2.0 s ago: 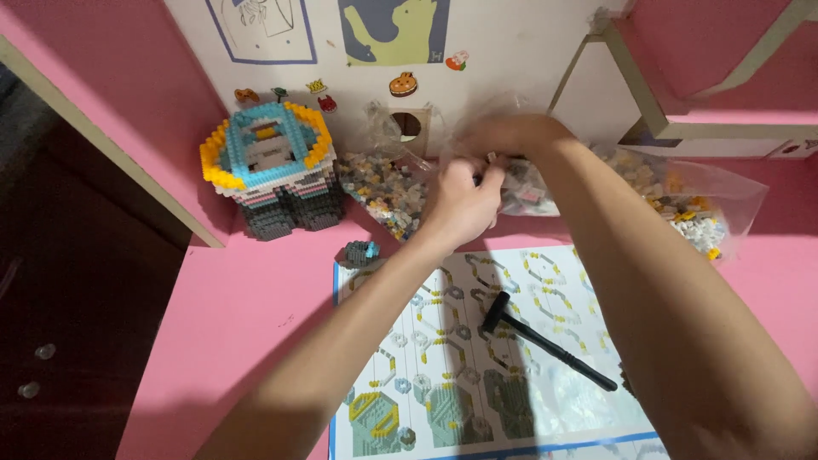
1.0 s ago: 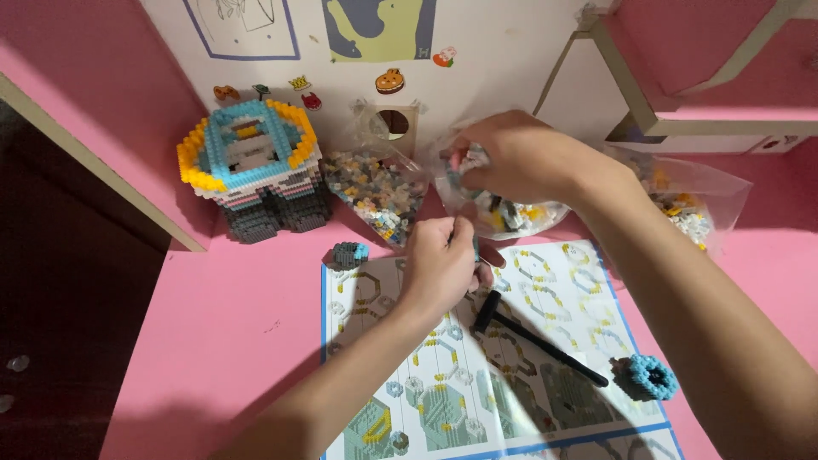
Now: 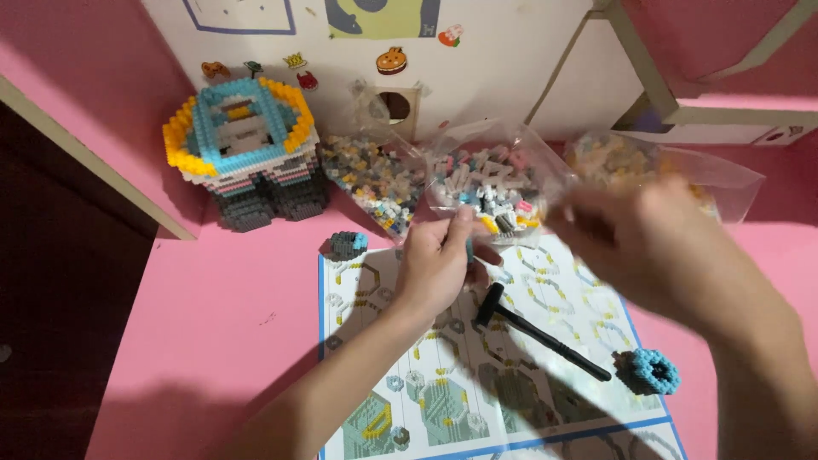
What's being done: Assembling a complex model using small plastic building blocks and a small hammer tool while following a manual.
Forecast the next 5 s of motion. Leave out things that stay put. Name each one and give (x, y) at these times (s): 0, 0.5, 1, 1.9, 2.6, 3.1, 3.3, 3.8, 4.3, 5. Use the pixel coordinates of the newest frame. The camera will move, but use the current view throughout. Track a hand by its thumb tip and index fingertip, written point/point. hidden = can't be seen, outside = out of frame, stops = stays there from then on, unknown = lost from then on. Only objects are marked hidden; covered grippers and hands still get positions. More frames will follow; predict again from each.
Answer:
light blue block ring: (469, 252) (471, 257) (456, 266) hidden (398, 298) (376, 269) (362, 250) (366, 255) (374, 263) (412, 320)
tiny light blue block: hidden hidden hidden hidden (490, 332) (450, 354) (439, 359) (454, 383) (456, 370) (457, 332)
clear bag of white, gray and pink blocks: (492, 185) (492, 185) (492, 185) (485, 175) (480, 213) stops
left hand: (466, 208)/(490, 239) (465, 213)/(489, 233) (458, 227)/(477, 255) (455, 252)/(447, 283) (409, 301)/(418, 287) (382, 272)/(400, 262) (357, 242)/(386, 243) (366, 245)/(386, 252) (362, 244)/(388, 248) (405, 299)/(422, 306)
right hand: (552, 221)/(568, 217) (530, 270)/(549, 257) (497, 248)/(508, 244) (461, 221)/(488, 220) (492, 342)/(491, 330) (464, 370)/(453, 347) (454, 376)/(444, 350) (460, 395)/(451, 375) (467, 383)/(459, 363) (473, 334)/(460, 333)

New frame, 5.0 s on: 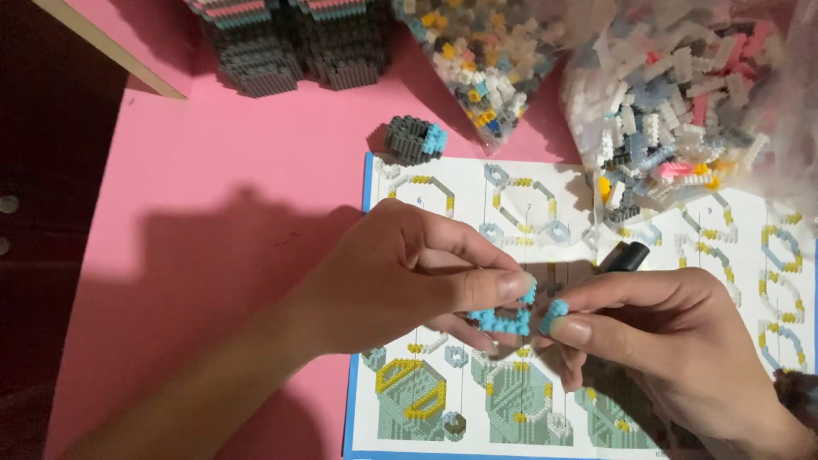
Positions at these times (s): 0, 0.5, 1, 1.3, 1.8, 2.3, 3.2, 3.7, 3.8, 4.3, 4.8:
light blue block ring: (505, 310) (501, 323) (504, 344) (505, 345) (505, 345) (506, 344) (506, 339) (503, 341) (503, 341) (503, 335) (513, 341)
tiny light blue block: (553, 316) (543, 330) (541, 347) (541, 348) (544, 346) (546, 347) (549, 344) (551, 346) (551, 346) (551, 341) (548, 336)
left hand: (505, 279)/(522, 284) (504, 291)/(516, 296) (511, 322)/(522, 318) (514, 325)/(517, 326) (515, 324)/(520, 329) (514, 324)/(521, 324) (515, 323)/(522, 323) (514, 321)/(521, 321) (516, 320)/(521, 323) (518, 306)/(525, 317) (518, 307)/(528, 312)
right hand: (581, 327)/(556, 317) (570, 334)/(555, 325) (569, 349)/(552, 335) (572, 351)/(553, 338) (573, 351)/(555, 339) (575, 351)/(559, 340) (573, 347)/(561, 340) (574, 352)/(564, 338) (576, 351)/(565, 339) (573, 348)/(564, 340) (572, 343)/(557, 339)

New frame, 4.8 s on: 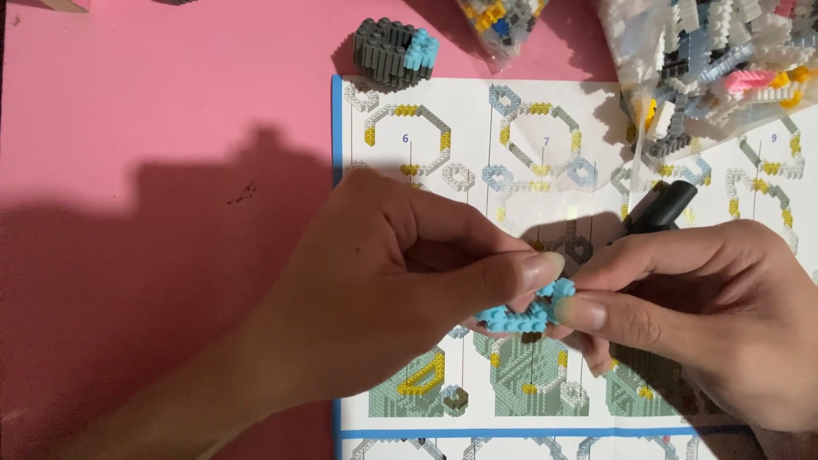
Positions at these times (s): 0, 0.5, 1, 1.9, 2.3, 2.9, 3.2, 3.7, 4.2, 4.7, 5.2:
small black hammer: (661, 208) (661, 208) (661, 208) (661, 208) (661, 208) (661, 208) (661, 208) (661, 208) (715, 293) (752, 313) (651, 358)
light blue block ring: (524, 310) (523, 315) (522, 314) (521, 307) (516, 298) (508, 262) (528, 262) (514, 295) (514, 295) (520, 304) (521, 302)
left hand: (533, 274)/(545, 277) (531, 277)/(539, 283) (533, 275)/(543, 283) (527, 273)/(535, 288) (521, 266)/(535, 280) (566, 339)/(542, 210) (527, 321)/(560, 237) (521, 380)/(549, 275) (520, 369)/(525, 291) (527, 326)/(541, 286) (519, 322)/(543, 283)
right hand: (591, 303)/(573, 298) (594, 313)/(581, 302) (595, 310)/(580, 298) (583, 305)/(567, 301) (569, 300)/(555, 291) (574, 287)/(559, 279) (586, 273)/(578, 260) (738, 352)/(790, 302) (772, 386)/(807, 367) (808, 420)/outside outside/(716, 458)

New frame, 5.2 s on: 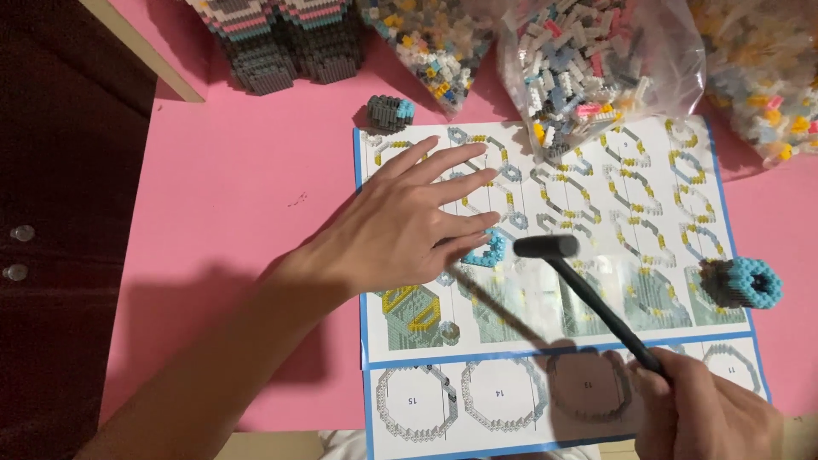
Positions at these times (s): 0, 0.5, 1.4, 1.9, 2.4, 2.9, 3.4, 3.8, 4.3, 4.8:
small black hammer: (591, 296) (593, 299) (585, 302) (586, 303) (604, 305) (577, 290) (576, 289) (570, 302) (586, 286) (565, 277)
left hand: (482, 248)/(494, 226) (482, 243)/(493, 229) (485, 246)/(493, 229) (482, 246)/(488, 229) (481, 251)/(488, 230) (480, 246)/(488, 228) (478, 289)/(485, 227) (475, 278)/(487, 226) (466, 281)/(461, 209) (461, 273)/(452, 228)
right hand: (638, 363)/(650, 361) (646, 366)/(658, 363) (628, 362)/(640, 363) (639, 371)/(643, 371) (638, 369)/(643, 370) (626, 359)/(632, 364) (626, 361)/(633, 362) (632, 376)/(636, 376) (628, 362)/(635, 366) (608, 350)/(613, 352)

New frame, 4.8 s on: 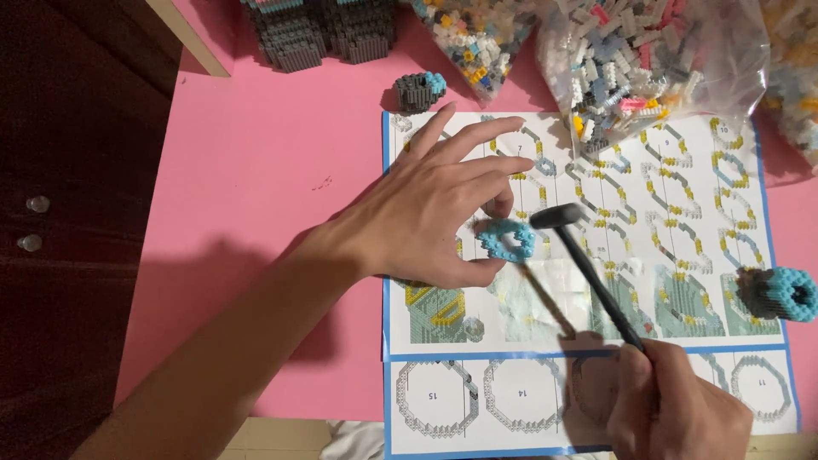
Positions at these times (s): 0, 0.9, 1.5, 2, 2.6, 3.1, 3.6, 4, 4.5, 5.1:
small black hammer: (592, 275) (545, 292) (595, 310) (580, 279) (559, 281) (556, 289) (577, 283) (560, 298) (552, 295) (548, 314)
right hand: (635, 352)/(638, 355) (603, 353)/(610, 353) (643, 382)/(651, 382) (625, 352)/(631, 356) (603, 348)/(613, 349) (607, 353)/(612, 357) (635, 359)/(640, 360) (616, 363)/(621, 365) (613, 364)/(617, 365) (612, 377)/(619, 381)

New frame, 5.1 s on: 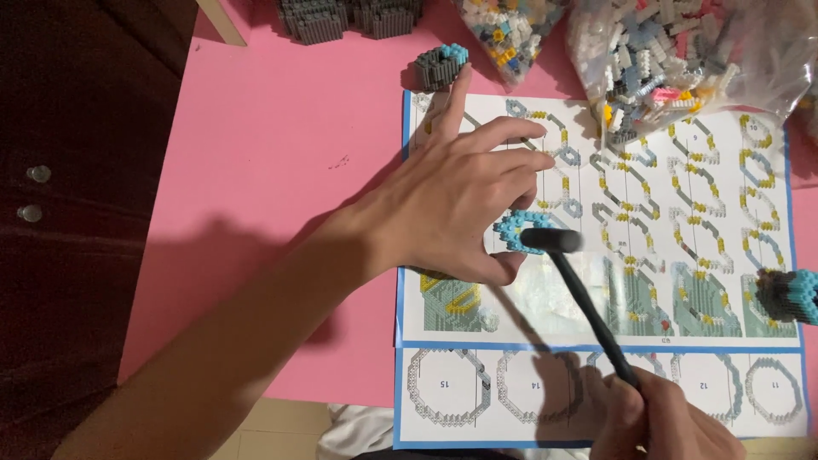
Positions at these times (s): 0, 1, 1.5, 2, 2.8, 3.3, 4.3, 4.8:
small black hammer: (587, 304) (635, 306) (728, 264) (681, 257) stops
light blue block ring: (523, 231) (526, 231) (539, 231) (544, 112) (515, 123) (490, 191) (494, 207) (513, 186)
small dark gray and blue block assembly: (442, 65) (442, 65) (442, 65) (442, 65) (442, 65) (442, 65) (442, 65) (491, 14)
left hand: (504, 264)/(503, 207) (505, 255)/(500, 208) (518, 239)/(526, 220) (526, 115)/(530, 88) (500, 130)/(486, 111) (476, 40)/(481, 92) (452, 80)/(407, 26) (466, 97)/(478, 19)
right hand: (626, 374)/(631, 379) (660, 377)/(666, 381) (752, 362)/(740, 371) (702, 293)/(712, 282) (529, 147)/(527, 129) (519, 178)/(517, 153) (467, 242)/(505, 177) (501, 225)/(515, 162)

